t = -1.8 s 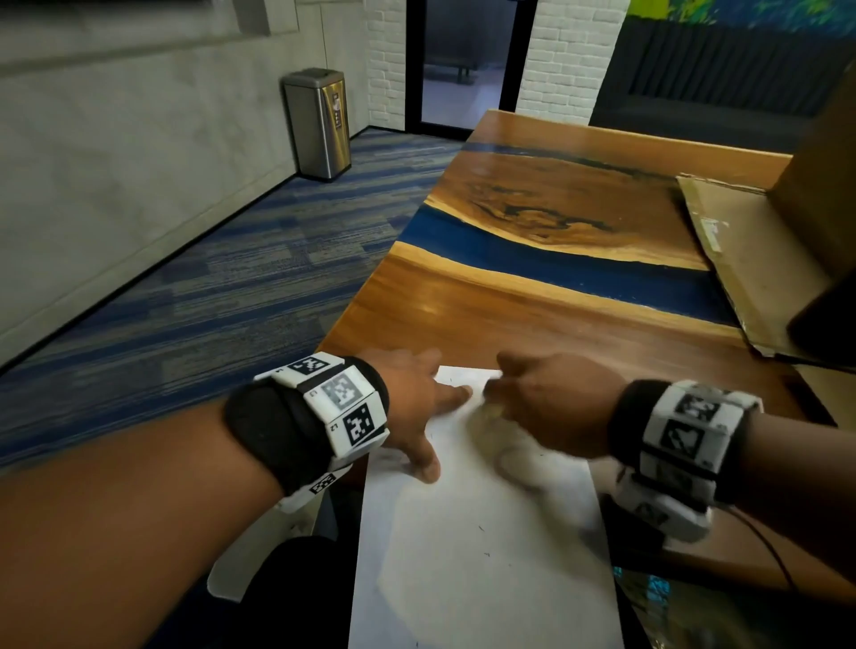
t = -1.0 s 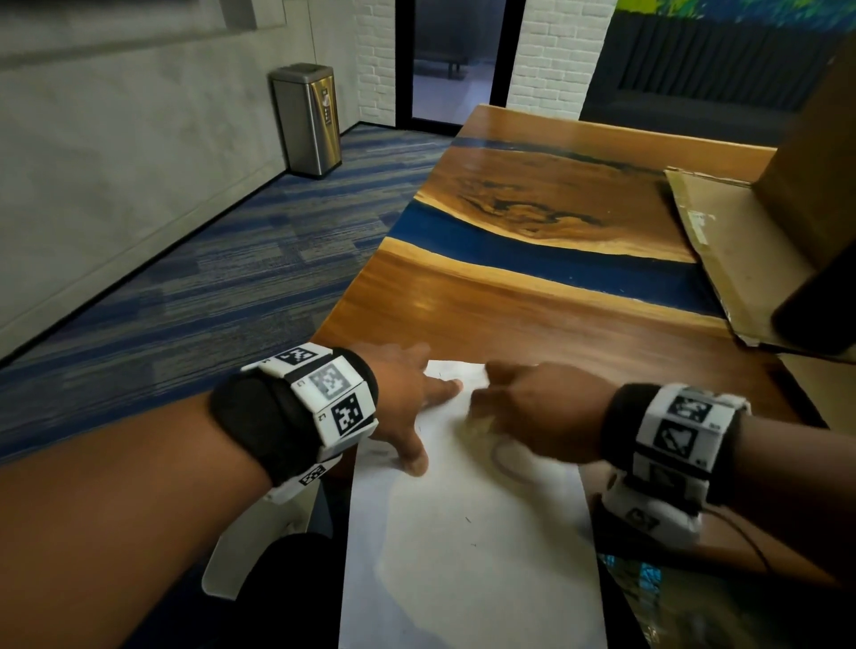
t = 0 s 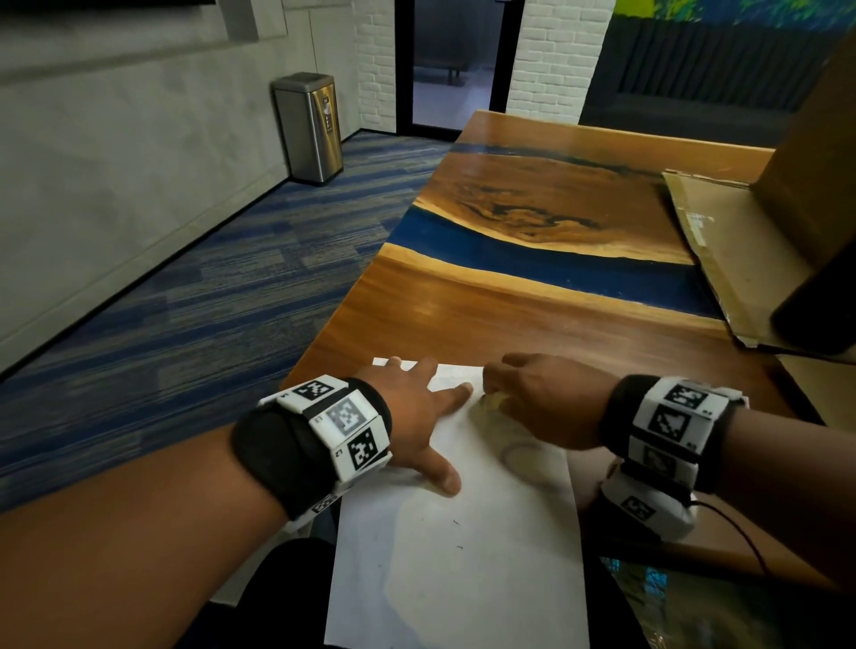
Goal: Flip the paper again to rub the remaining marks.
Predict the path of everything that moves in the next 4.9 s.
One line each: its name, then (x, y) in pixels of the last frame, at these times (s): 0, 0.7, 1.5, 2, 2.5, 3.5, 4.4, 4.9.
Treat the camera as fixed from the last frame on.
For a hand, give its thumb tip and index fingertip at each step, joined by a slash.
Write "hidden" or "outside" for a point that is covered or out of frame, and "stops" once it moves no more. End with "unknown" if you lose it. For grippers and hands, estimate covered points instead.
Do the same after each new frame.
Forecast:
white sheet of paper: (459, 495) (458, 493) (453, 491) (442, 489) (441, 489) (440, 491) (434, 484) (396, 438)
small white eraser: (494, 400) (487, 421) (505, 405) (499, 416) (507, 403) (532, 401) (549, 404) (539, 372)
left hand: (458, 490)/(468, 385) (460, 491)/(475, 393) (451, 493)/(474, 390) (474, 481)/(471, 397) (475, 478)/(481, 387) (472, 479)/(480, 386) (462, 480)/(476, 385) (446, 441)/(485, 416)
right hand: (497, 404)/(479, 391) (492, 419)/(468, 402) (509, 408)/(491, 395) (500, 420)/(489, 405) (503, 407)/(490, 391) (530, 403)/(514, 389) (544, 407)/(531, 395) (534, 375)/(524, 364)

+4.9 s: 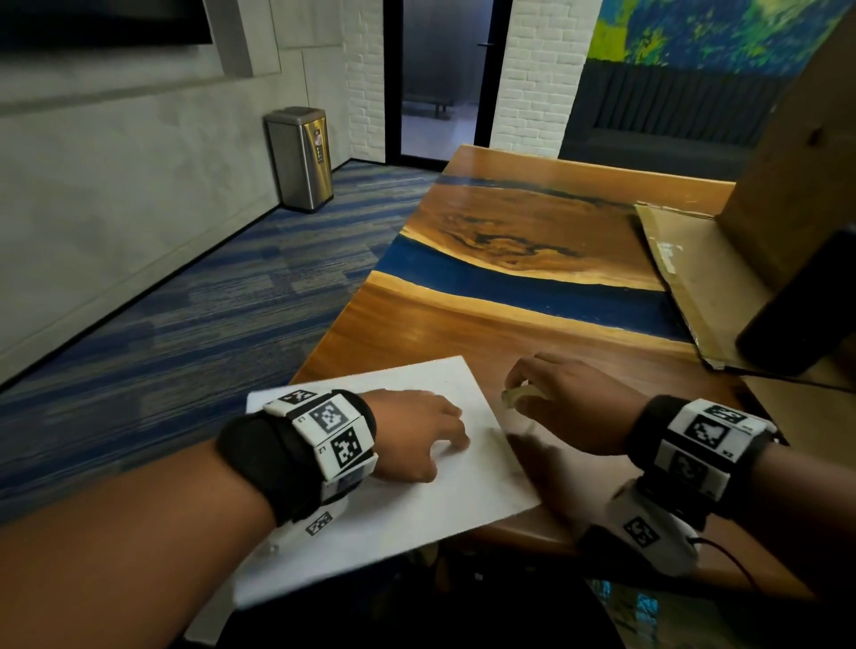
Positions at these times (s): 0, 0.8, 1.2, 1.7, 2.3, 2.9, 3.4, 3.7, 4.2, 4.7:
white sheet of paper: (381, 462) (377, 422) (375, 419) (375, 416) (373, 415) (371, 412) (373, 413) (371, 414) stops
small white eraser: (519, 395) (473, 415) (464, 420) (444, 453) (462, 476) (467, 488) (476, 420) (497, 399) (512, 362) (466, 471)
left hand: (430, 464)/(468, 439) (432, 499)/(441, 396) (433, 498)/(441, 392) (436, 500)/(442, 391) (438, 499)/(455, 398) (440, 498)/(452, 395) (438, 498)/(450, 398) (438, 500)/(452, 398) (427, 503)/(434, 397) (448, 507)/(456, 399)
right hand: (514, 398)/(505, 387) (471, 418)/(460, 407) (465, 422)/(459, 415) (442, 453)/(431, 441) (463, 488)/(450, 479) (472, 490)/(455, 487) (474, 421)/(464, 412) (497, 400)/(496, 401) (504, 361)/(504, 365) (464, 479)/(452, 470)

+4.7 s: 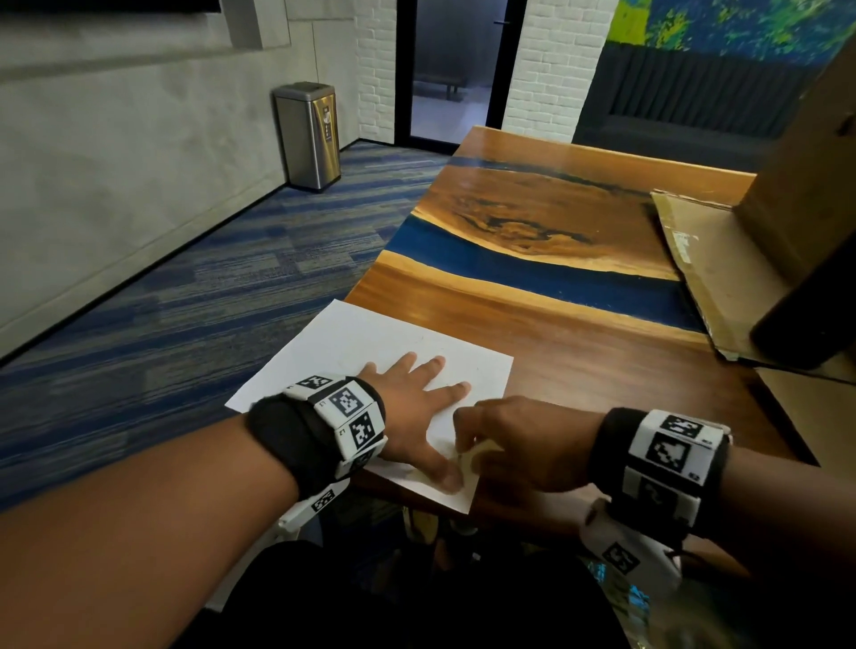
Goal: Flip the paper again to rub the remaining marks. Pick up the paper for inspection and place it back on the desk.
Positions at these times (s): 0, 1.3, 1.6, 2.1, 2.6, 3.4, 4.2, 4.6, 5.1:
white sheet of paper: (377, 397) (378, 397) (377, 398) (379, 394) (380, 400) (382, 399) (379, 401) (385, 404) (366, 440)
small white eraser: (476, 452) (476, 407) (492, 366) (483, 407) (490, 357) (496, 409) (489, 360) (516, 359) hidden
left hand: (456, 486)/(466, 381) (452, 490)/(466, 375) (462, 473)/(463, 376) (441, 460)/(460, 375) (441, 460)/(454, 358) (437, 463)/(476, 369) (440, 459)/(462, 356) (458, 456)/(455, 356) (370, 380)/(342, 333)
right hand: (474, 459)/(462, 451) (476, 416)/(466, 408) (488, 369)/(488, 364) (473, 412)/(463, 405) (479, 358)/(486, 351) (492, 427)/(486, 416) (480, 365)/(483, 359) (509, 362)/(514, 359) (576, 397)/(579, 389)

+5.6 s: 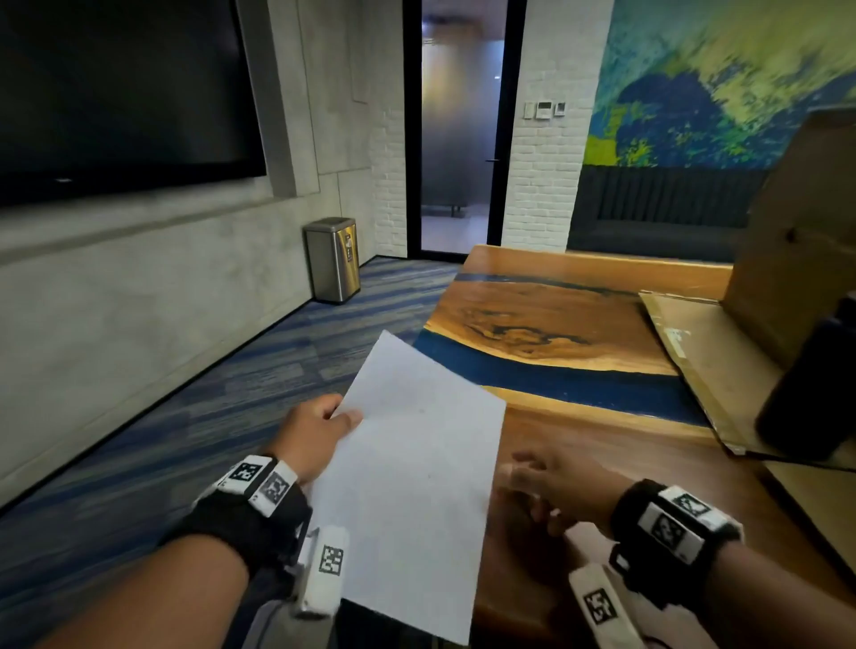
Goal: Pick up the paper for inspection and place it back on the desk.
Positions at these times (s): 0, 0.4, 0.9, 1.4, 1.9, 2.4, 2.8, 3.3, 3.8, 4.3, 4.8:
white sheet of paper: (405, 475) (445, 347) (460, 410) (470, 523) (478, 526) (486, 525) (487, 521) (490, 499) (485, 497) (489, 498) (500, 541)
small white eraser: hidden hidden (610, 489) (603, 489) (463, 482) (424, 481) (413, 509) (442, 484) (417, 552) (443, 485) (456, 517)
left hand: (357, 417)/(362, 424) (367, 341)/(379, 334) (389, 426)/(394, 410) (414, 515)/(393, 445) (413, 557)/(403, 467) (419, 565)/(407, 466) (422, 562)/(408, 463) (430, 580)/(425, 480) (427, 591)/(423, 476) (428, 592)/(425, 476) (427, 533)/(401, 453)
right hand: (499, 470)/(508, 478) (530, 329)/(520, 343) (535, 389)/(534, 405) (600, 491)/(590, 479) (463, 483)/(471, 481) (431, 476)/(431, 474) (423, 505)/(417, 501) (456, 480)/(447, 470) (432, 549)/(424, 543) (452, 481)/(444, 476) (468, 513)/(457, 509)

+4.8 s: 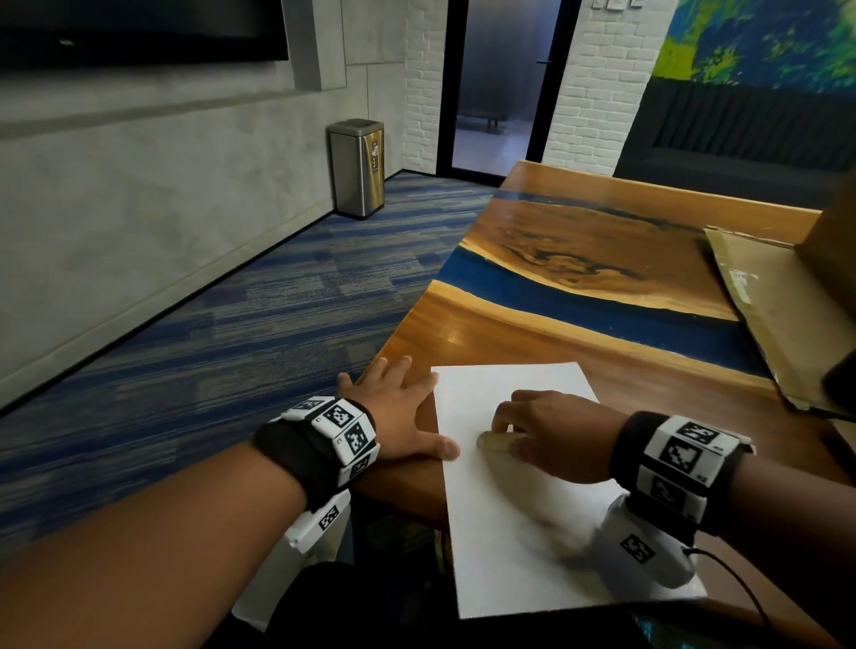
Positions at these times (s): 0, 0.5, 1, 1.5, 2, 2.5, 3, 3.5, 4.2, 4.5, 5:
white sheet of paper: (535, 468) (541, 499) (540, 499) (542, 503) (538, 490) (536, 470) (523, 483) (473, 491) (473, 454) (479, 429) (478, 418)
small white eraser: (496, 442) (477, 402) (473, 447) (490, 461) (516, 446) (476, 473) (550, 413) (550, 439) (544, 450) (549, 410) (550, 444)
left hand: (460, 452)/(434, 371) (457, 481)/(451, 385) (457, 482)/(450, 382) (454, 482)/(448, 382) (454, 472)/(443, 377) (472, 495)/(462, 394) (443, 505)/(453, 399) (499, 524)/(500, 411) (489, 479)/(492, 382) (506, 489)/(513, 403) (506, 501)/(509, 392)
right hand: (506, 438)/(493, 433) (483, 401)/(474, 394) (481, 439)/(467, 435) (502, 458)/(486, 452) (527, 447)/(512, 437) (489, 483)/(477, 468) (554, 406)/(554, 407) (556, 442)/(550, 431) (552, 443)/(536, 437) (561, 405)/(550, 400) (558, 442)/(544, 433)

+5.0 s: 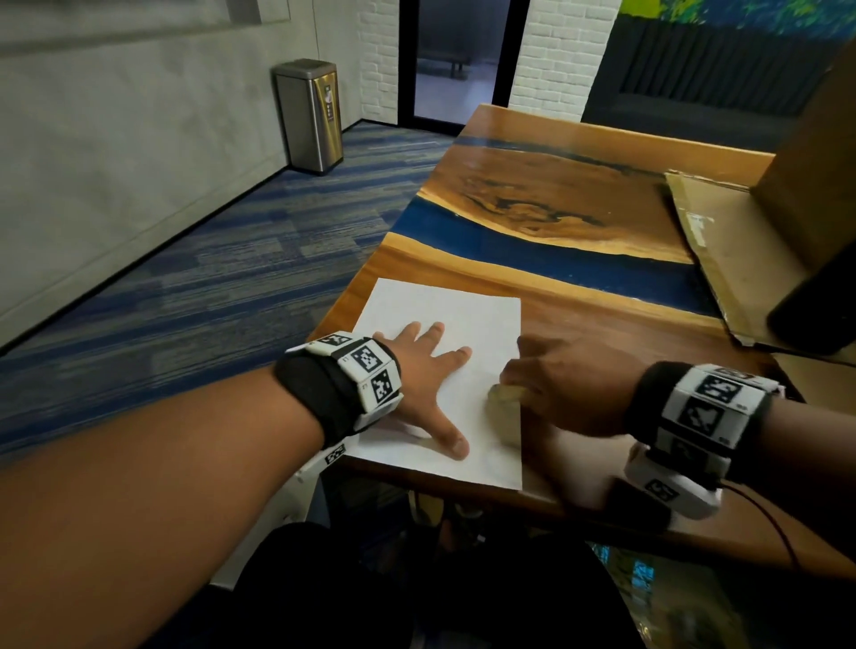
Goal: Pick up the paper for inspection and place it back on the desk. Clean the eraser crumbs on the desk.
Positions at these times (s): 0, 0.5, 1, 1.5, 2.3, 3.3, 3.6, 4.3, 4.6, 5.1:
white sheet of paper: (433, 372) (433, 373) (397, 378) (414, 267) (450, 248) (489, 247) (501, 243) stops
small white eraser: (506, 393) (509, 421) hidden hidden (603, 388) (608, 388) (589, 349) (554, 275) stops
left hand: (461, 452)/(466, 344) (463, 452)/(464, 344) (348, 353)/(303, 332) (332, 260)/(337, 264) (378, 306)/(382, 309) (426, 286)/(440, 274) (429, 273)/(440, 269) (453, 387)/(448, 343) (442, 355)/(425, 312) (388, 398)/(348, 348)
right hand: (513, 391)/(500, 383) (513, 421)/(499, 413) (563, 378)/(556, 352) (503, 282)/(504, 283) (531, 284)/(518, 290) (566, 363)/(561, 352) (560, 317)/(550, 311) (491, 379)/(487, 333) (499, 318)/(499, 303) (603, 392)/(616, 354)

